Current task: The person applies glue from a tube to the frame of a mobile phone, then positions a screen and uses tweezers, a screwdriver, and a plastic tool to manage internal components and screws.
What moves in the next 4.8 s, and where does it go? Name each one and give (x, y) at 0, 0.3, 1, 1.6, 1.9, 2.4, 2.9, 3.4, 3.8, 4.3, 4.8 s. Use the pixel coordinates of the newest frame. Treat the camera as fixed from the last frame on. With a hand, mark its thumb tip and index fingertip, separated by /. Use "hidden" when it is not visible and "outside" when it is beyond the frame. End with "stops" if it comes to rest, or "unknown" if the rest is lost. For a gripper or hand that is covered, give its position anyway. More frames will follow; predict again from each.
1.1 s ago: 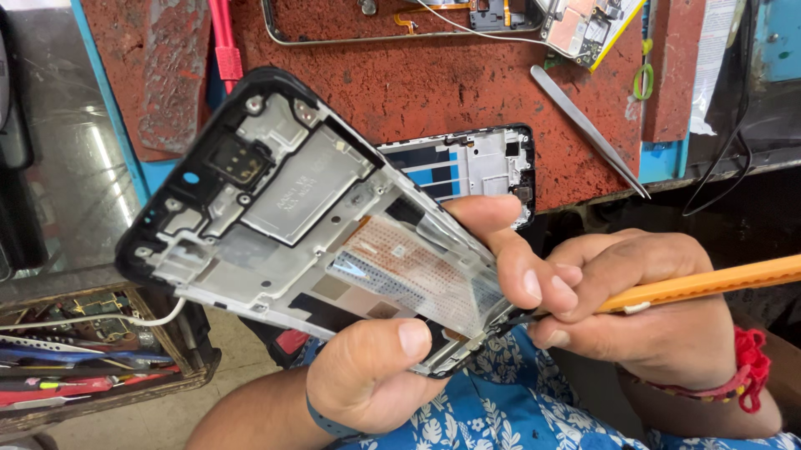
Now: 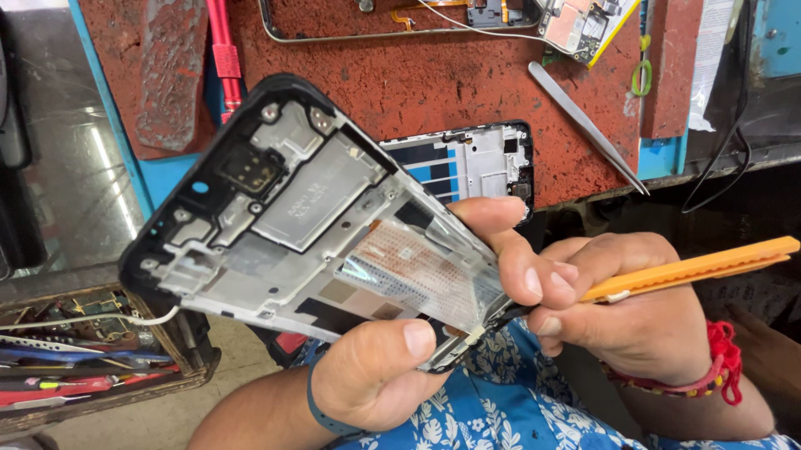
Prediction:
phone frame with orange flex cable: (338, 233) (340, 228) (343, 227) (314, 225) (322, 219) (327, 203) (354, 198) (351, 199) (349, 200) (353, 200) (361, 202)
orange utility knife: (670, 276) (662, 274) (662, 271) outside (731, 17) (714, 40) stops
metal tweezers: (587, 126) (587, 126) (587, 126) (587, 126) (587, 126) (613, 124) (712, 221) (654, 240) (653, 243) (629, 238) (613, 240)
left hand: (417, 334)/(510, 205) (417, 329)/(512, 208) (423, 331)/(517, 205) (415, 312)/(473, 176) (416, 305)/(469, 172) (408, 281)/(468, 153) (409, 266)/(476, 154) (411, 270)/(481, 157) (410, 273)/(480, 159) (418, 275)/(493, 159) (425, 281)/(501, 173)
right hand: (548, 320)/(561, 294) (549, 318)/(561, 287) (551, 319)/(563, 286) (720, 89)/(697, 165) (694, 56)/(705, 85) (614, 149)/(628, 107) (685, 257)/(663, 245) (579, 278)/(609, 253) (578, 282)/(607, 254) (572, 277)/(590, 250) (576, 275)/(586, 247)

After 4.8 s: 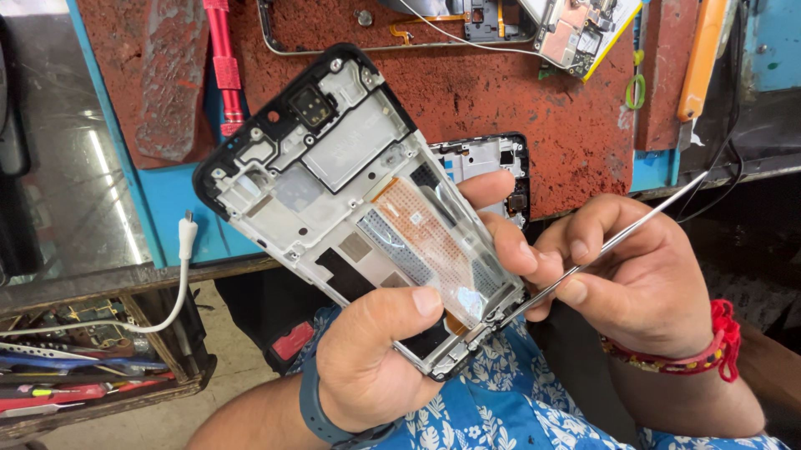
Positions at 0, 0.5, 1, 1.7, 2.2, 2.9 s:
metal tweezers: (603, 251) (605, 254) (606, 255) (619, 260) (622, 262) (600, 252)
left hand: (420, 290)/(496, 184) (429, 296)/(509, 197) (431, 300)/(511, 207) (436, 303)/(521, 199) (435, 300)/(516, 199) (435, 300)/(514, 195)
right hand: (571, 283)/(581, 255) (573, 290)/(586, 260) (575, 293)/(588, 263) (579, 299)/(605, 278) (580, 300)/(602, 277) (575, 291)/(588, 267)

